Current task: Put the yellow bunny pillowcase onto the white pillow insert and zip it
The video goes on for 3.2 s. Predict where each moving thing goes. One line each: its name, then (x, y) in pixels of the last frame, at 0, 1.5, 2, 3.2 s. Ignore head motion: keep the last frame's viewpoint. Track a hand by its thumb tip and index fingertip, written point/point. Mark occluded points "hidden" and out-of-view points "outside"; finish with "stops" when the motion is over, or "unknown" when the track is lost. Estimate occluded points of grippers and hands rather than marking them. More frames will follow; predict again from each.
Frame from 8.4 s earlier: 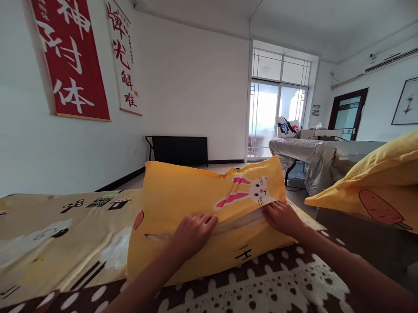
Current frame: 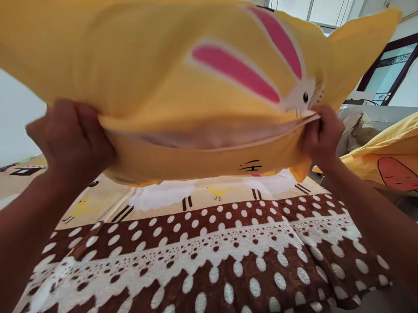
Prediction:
yellow bunny pillowcase with white insert: (196, 91) (200, 222) (204, 213) (206, 188)
right hand: (318, 116)/(304, 118) (286, 183)/(280, 184) (242, 175)/(240, 171) (269, 163)/(263, 160)

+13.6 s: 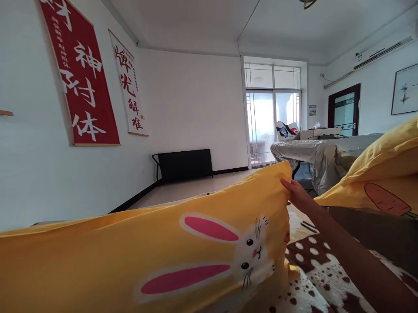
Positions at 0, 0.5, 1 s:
yellow bunny pillowcase with white insert: (157, 252) (158, 230) (178, 242)
right hand: (276, 182)/(272, 186) (273, 143)/(273, 155) (251, 149)/(258, 162)

